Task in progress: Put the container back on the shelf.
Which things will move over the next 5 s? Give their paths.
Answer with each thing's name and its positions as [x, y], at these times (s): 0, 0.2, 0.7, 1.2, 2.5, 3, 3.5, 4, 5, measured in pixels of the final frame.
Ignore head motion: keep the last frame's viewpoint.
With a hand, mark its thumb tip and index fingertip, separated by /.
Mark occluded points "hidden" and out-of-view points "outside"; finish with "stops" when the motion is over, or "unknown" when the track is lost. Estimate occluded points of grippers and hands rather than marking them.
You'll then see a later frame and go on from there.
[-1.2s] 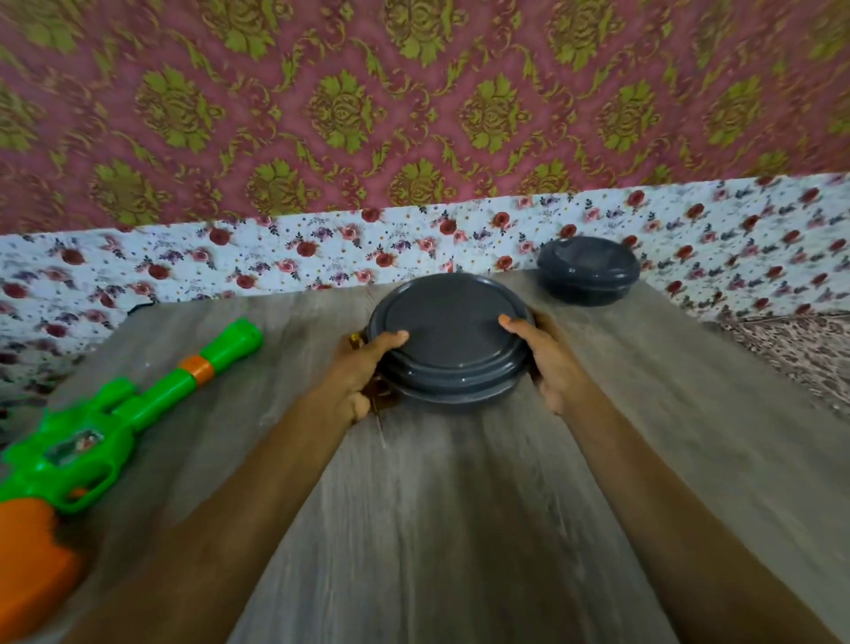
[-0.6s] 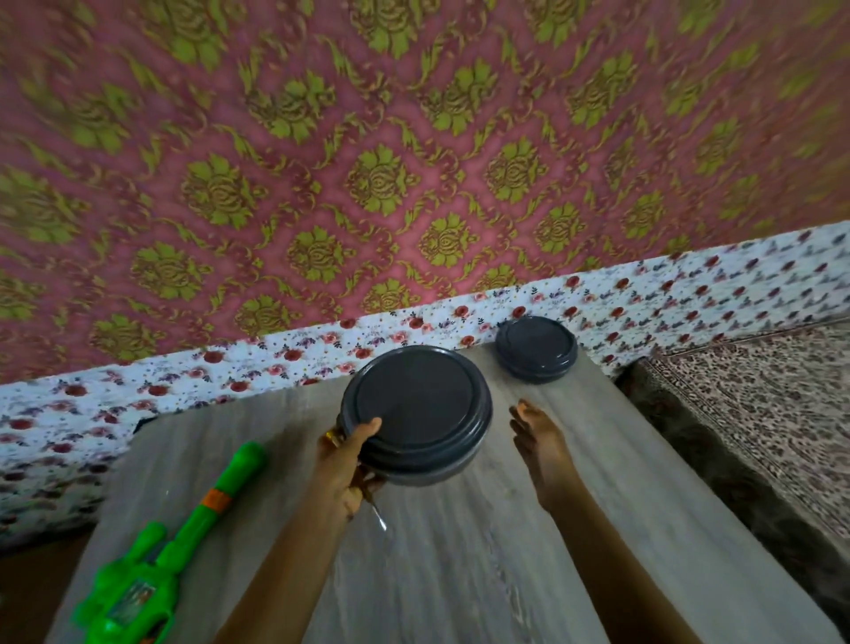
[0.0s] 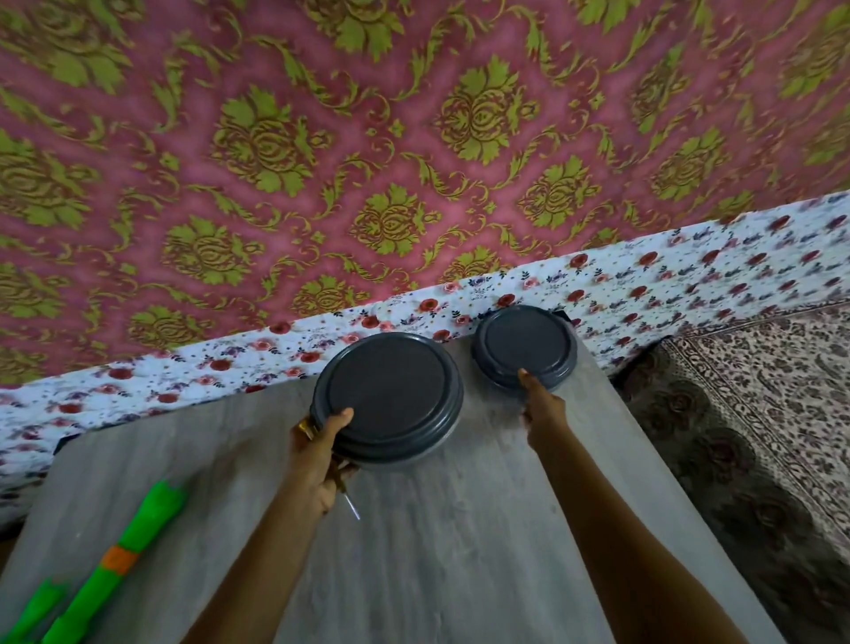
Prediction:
large dark grey round lidded container: [388, 397] [392, 394] [325, 414] outside outside outside outside outside outside
small dark grey round lidded container: [525, 348] [524, 348] [492, 369] [255, 454] outside outside outside outside outside
small yellow-handled screwdriver: [333, 469] [339, 462] [268, 503] outside outside outside outside outside outside
left hand: [354, 409]/[347, 406] [360, 404]/[354, 400] [285, 431]/[275, 426] outside outside outside outside outside outside
right hand: [516, 369]/[526, 387] [522, 360]/[540, 391] [494, 388]/[536, 403] [229, 502]/[290, 488] outside outside outside outside outside

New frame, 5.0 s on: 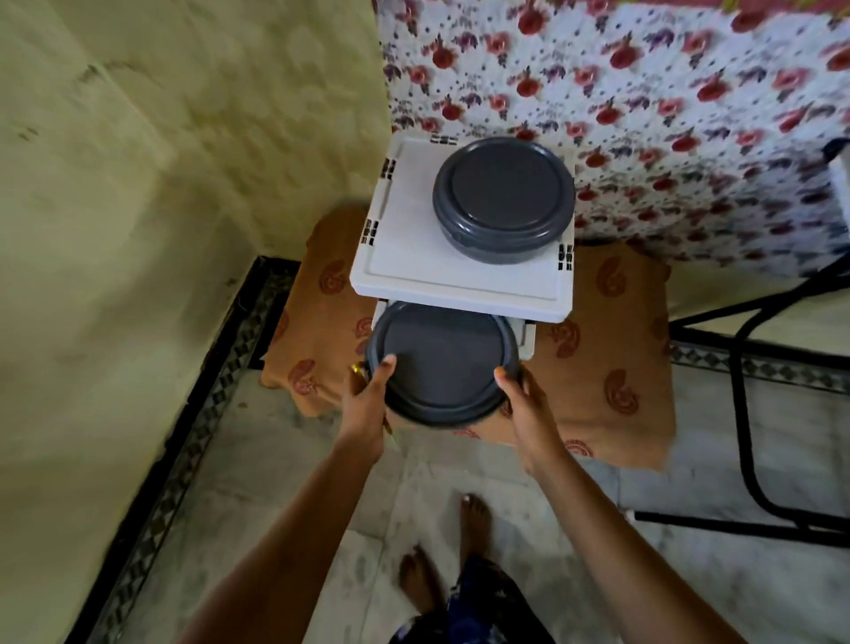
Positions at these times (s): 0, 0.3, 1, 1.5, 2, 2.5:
large dark grey round lidded container: [442, 359] [463, 330] [457, 322] [452, 315] stops
small yellow-handled screwdriver: [367, 386] [415, 361] [399, 334] [313, 307] [382, 196] [403, 207]
left hand: [394, 360]/[384, 354] [412, 296]/[401, 301] [387, 301]/[388, 291] [328, 287]/[322, 301] [378, 216]/[380, 208] [403, 230]/[390, 230]
right hand: [493, 371]/[495, 361] [504, 310]/[514, 295] [508, 313]/[516, 299] [481, 309]/[471, 296] [476, 220]/[503, 176] [475, 232]/[496, 212]

